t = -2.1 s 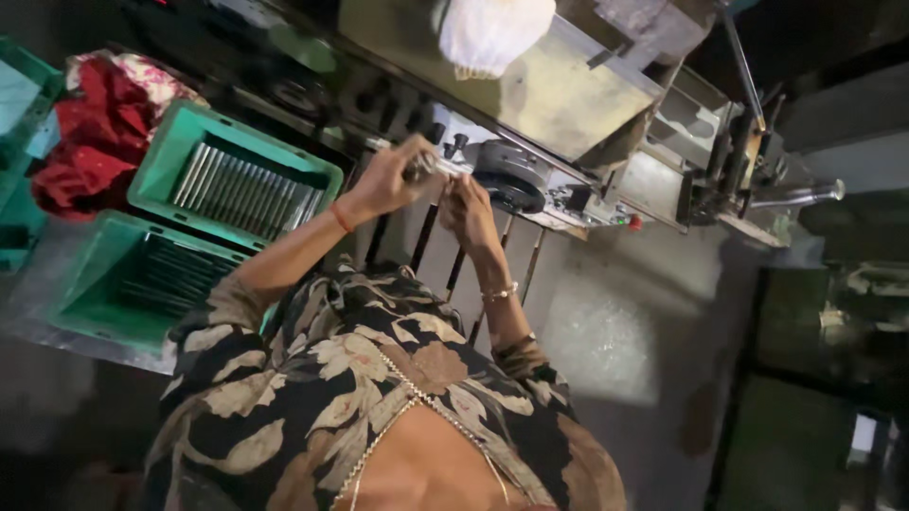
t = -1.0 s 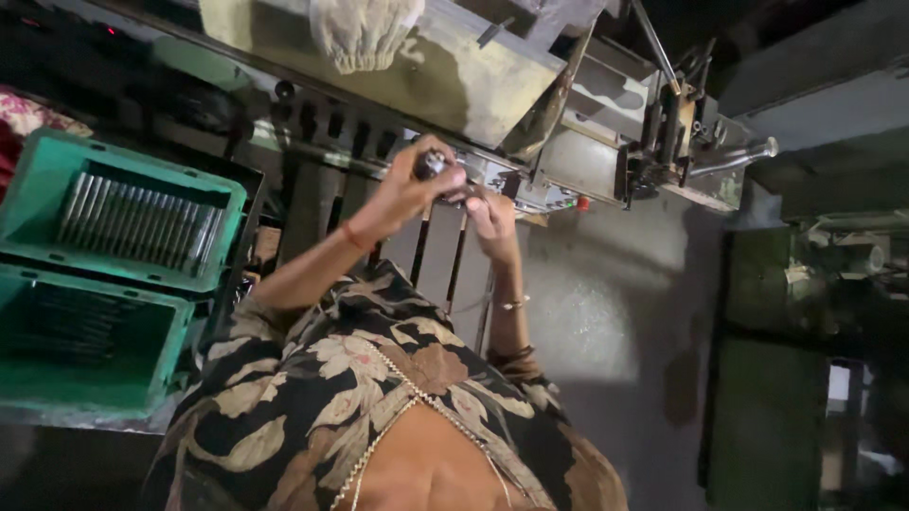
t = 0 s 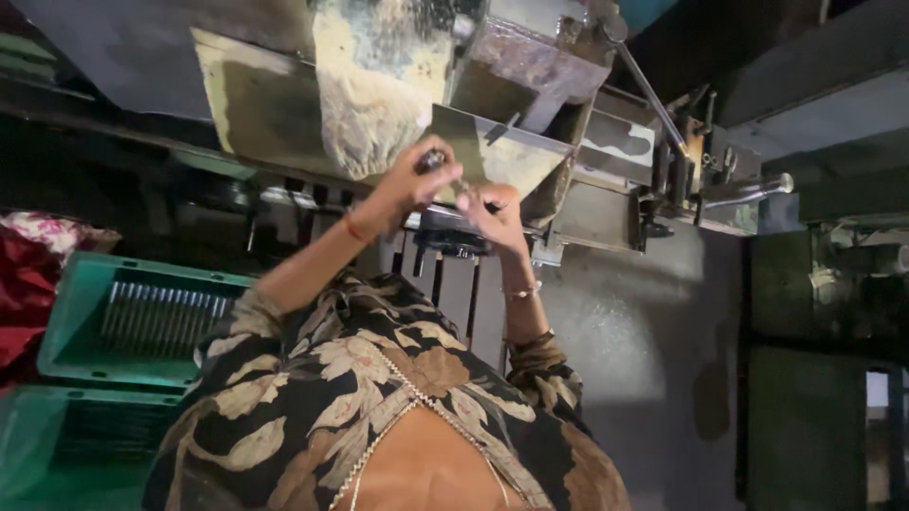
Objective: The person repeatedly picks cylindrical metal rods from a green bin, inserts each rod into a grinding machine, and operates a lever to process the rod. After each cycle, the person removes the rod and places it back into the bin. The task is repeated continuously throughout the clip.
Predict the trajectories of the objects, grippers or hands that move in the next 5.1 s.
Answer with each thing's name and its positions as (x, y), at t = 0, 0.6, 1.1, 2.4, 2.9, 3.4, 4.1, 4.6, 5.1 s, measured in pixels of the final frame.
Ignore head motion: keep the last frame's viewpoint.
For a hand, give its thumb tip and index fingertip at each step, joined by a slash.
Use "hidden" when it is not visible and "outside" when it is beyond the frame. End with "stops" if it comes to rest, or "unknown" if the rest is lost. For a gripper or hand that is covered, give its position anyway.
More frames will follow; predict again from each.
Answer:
steel rod: (429, 162) (411, 91) (414, 41) (403, 48) (401, 26) (400, 3) outside outside outside
metal ring collar: (433, 158) (425, 22) hidden hidden hidden hidden hidden hidden hidden
long metal machine lever: (652, 97) (652, 97) (634, 101) (632, 111) (631, 108) (626, 110) (632, 107) (631, 116) (641, 108)
left hand: (456, 169)/(449, 166) (458, 12)/(448, 19) outside outside unknown
right hand: (459, 197)/(483, 216) (613, 135)/(609, 139) (673, 130)/(669, 150) (681, 144)/(673, 163) (682, 141)/(668, 156) (682, 141)/(670, 166) (678, 148)/(667, 169) (670, 164)/(667, 172) (562, 270)/(542, 280)

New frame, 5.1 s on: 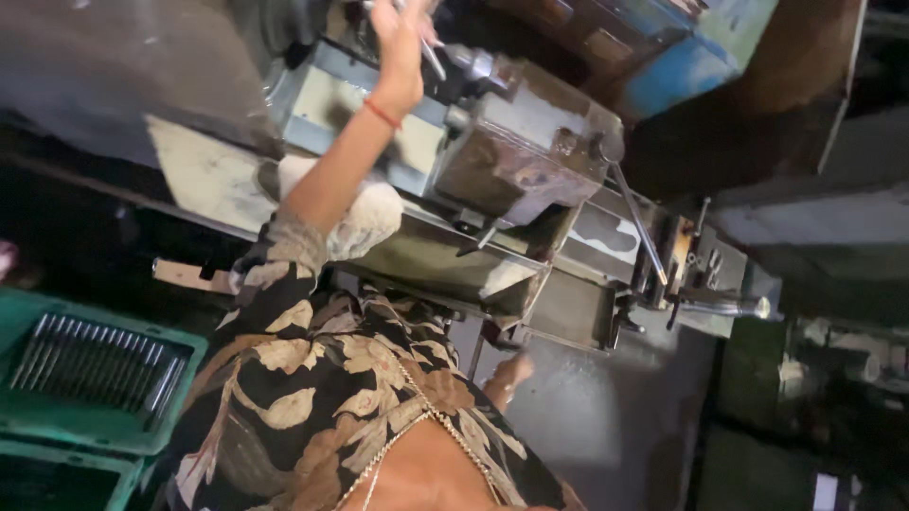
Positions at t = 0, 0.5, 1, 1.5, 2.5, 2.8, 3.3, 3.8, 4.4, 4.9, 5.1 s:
steel rod: (425, 50) (330, 162) (174, 239) (367, 241) (296, 271) (252, 272) (180, 360) hidden hidden hidden hidden
steel rod: hidden hidden hidden hidden hidden hidden hidden hidden hidden (170, 291) (306, 270)
metal ring collar: hidden (332, 158) (173, 236) (367, 241) (297, 269) (254, 269) (321, 248) (358, 285) (360, 293) (330, 276) (344, 271)
small metal key wrench: hidden hidden hidden (408, 255) (343, 255) (306, 266) (362, 267) (394, 306) (396, 313) (369, 295) (382, 288)
left hand: outside/(422, 2) (360, 169)/(354, 170) (205, 234)/(177, 232) (401, 235)/(380, 251) (330, 256)/(310, 277) (274, 247)/(277, 266) (199, 336)/(189, 325) (93, 437)/(64, 432) (70, 411)/(52, 418) (155, 274)/(159, 259) (320, 282)/(320, 252)
right hand: (539, 339)/(517, 344) (535, 331)/(518, 334) (530, 280)/(522, 281) (428, 255)/(413, 266) (351, 254)/(337, 253) (287, 266)/(288, 256) (360, 264)/(365, 253) (390, 302)/(392, 294) (391, 308)/(392, 300) (365, 294)/(364, 285) (384, 291)/(379, 280)

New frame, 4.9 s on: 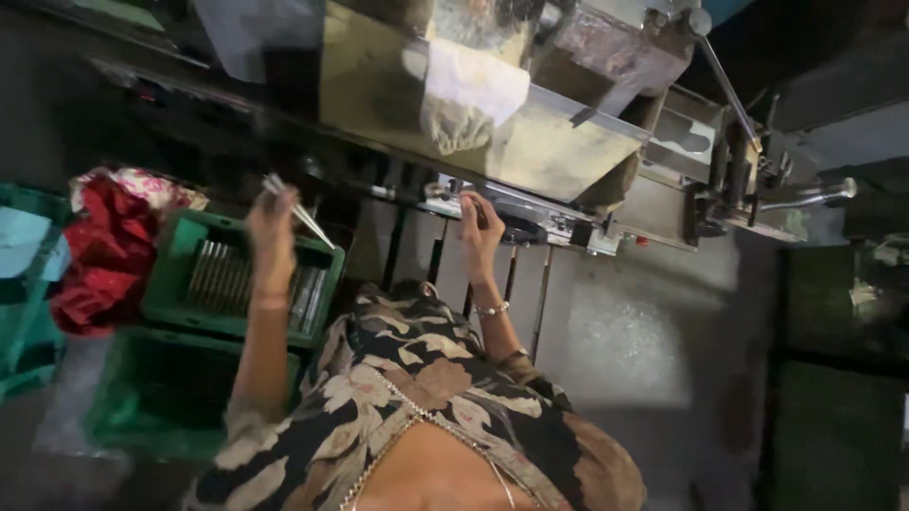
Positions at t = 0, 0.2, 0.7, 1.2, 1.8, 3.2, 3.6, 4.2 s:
steel rod: (300, 213) (409, 180) (465, 197) (458, 207) (477, 157) (500, 150) (503, 148) (472, 35)
metal ring collar: (433, 189) (450, 177) (491, 194) (507, 166) (506, 136) (533, 120) (538, 116) hidden
small metal key wrench: (469, 203) (484, 190) (515, 205) (534, 194) (532, 174) (567, 155) (567, 155) hidden
long metal machine lever: (730, 91) (730, 91) (730, 91) (730, 91) (730, 91) (730, 91) (730, 91) (704, 98)
left hand: (289, 195)/(288, 185) (429, 191)/(425, 164) (508, 207)/(502, 185) (525, 178)/(517, 180) (529, 154)/(519, 149) (553, 134)/(544, 135) (564, 127)/(553, 128) outside
right hand: (466, 201)/(462, 196) (487, 192)/(480, 184) (529, 206)/(514, 207) (536, 194)/(538, 197) (519, 176)/(536, 165) (559, 173)/(553, 180) (557, 172)/(559, 178) (744, 111)/(749, 138)

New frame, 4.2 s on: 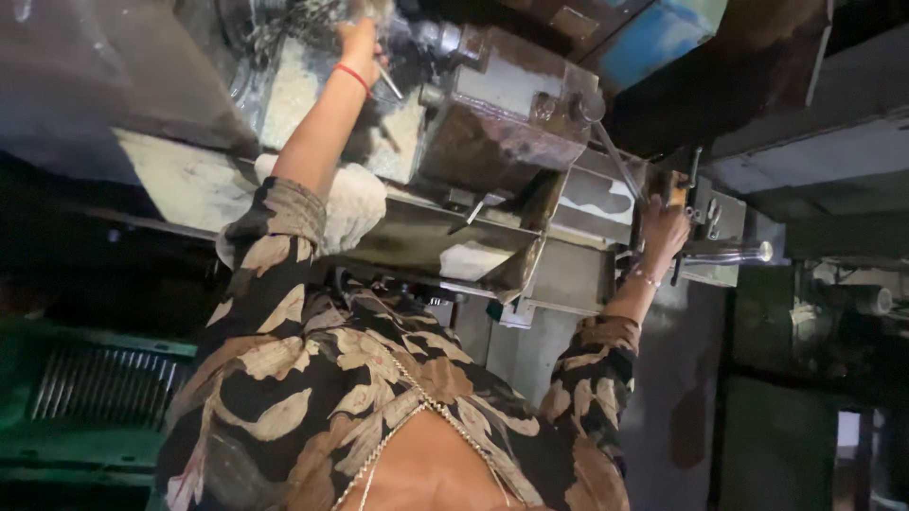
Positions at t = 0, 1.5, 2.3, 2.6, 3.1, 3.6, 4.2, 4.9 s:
steel rod: hidden (358, 14) (391, 22) (362, 28) (350, 18) (296, 97) (232, 190) (356, 248)
steel rod: (388, 81) (380, 59) (378, 22) (364, 24) (361, 13) (385, 13) (385, 13) hidden
metal ring collar: hidden outside outside hidden hidden hidden (229, 181) (357, 245)
metal ring collar: hidden hidden outside (326, 3) outside hidden hidden hidden
long metal machine lever: (619, 163) (617, 175) (623, 170) (623, 169) (619, 175) (640, 186) stops
right hand: (658, 180)/(665, 205) (662, 205)/(652, 224) (681, 196)/(665, 210) (681, 196)/(665, 209) (660, 210)/(657, 214) (545, 322)/(523, 324) (526, 318)/(515, 319) (412, 258)/(402, 271)

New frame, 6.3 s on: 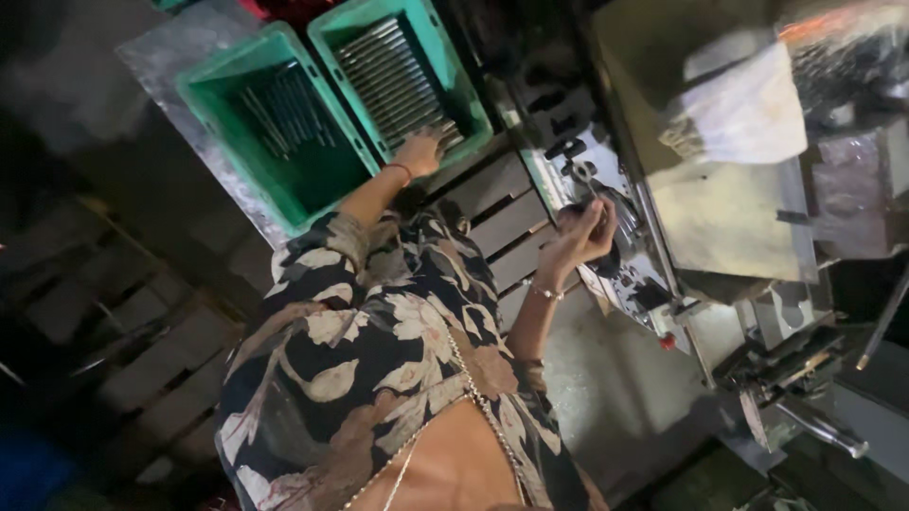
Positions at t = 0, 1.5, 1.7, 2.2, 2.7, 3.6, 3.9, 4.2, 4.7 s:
steel rod: hidden hidden (298, 81) (510, 151) (565, 203) (616, 232) (637, 266) (665, 268) (669, 233)
metal ring collar: (584, 170) (539, 235) (545, 233) (568, 195) (571, 211) (623, 234) (643, 268) (671, 269) (675, 234)
small metal key wrench: (599, 202) (548, 265) (552, 260) (574, 228) (576, 240) (614, 272) (633, 293) (655, 303) (671, 279)
left hand: (450, 149)/(453, 120) (352, 104)/(340, 92) (355, 99)/(337, 80) (520, 153)/(525, 147) (562, 224)/(575, 213) (629, 257)/(625, 247) (651, 294)/(644, 282) (679, 297)/(674, 287) (685, 257)/(675, 250)
right hand: (599, 202)/(599, 196) (548, 263)/(549, 256) (551, 258)/(552, 252) (572, 230)/(574, 221) (580, 248)/(569, 243) (616, 269)/(621, 259) (633, 301)/(634, 288) (653, 311)/(637, 299) (666, 285)/(636, 283)

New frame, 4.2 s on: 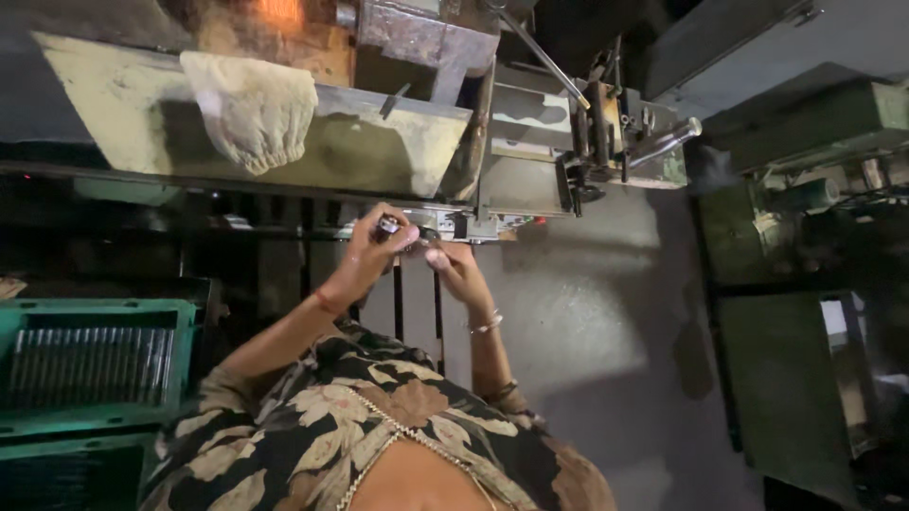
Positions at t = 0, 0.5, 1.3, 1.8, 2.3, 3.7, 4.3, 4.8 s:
steel rod: (384, 229) (360, 206) (334, 119) (308, 12) (295, 13) (293, 4) outside outside
metal ring collar: (388, 224) (364, 201) (338, 113) hidden hidden hidden outside hidden
small metal key wrench: (428, 244) (405, 224) (382, 153) hidden hidden hidden hidden hidden
left hand: (417, 231)/(408, 229) (388, 204)/(382, 207) (359, 121)/(358, 123) outside outside outside outside outside
right hand: (429, 253)/(420, 255) (401, 235)/(397, 253) (362, 153)/(373, 161) (573, 64)/(581, 73) (587, 84)/(587, 109) (590, 92)/(586, 117) (601, 85)/(593, 111) (590, 98)/(584, 119)

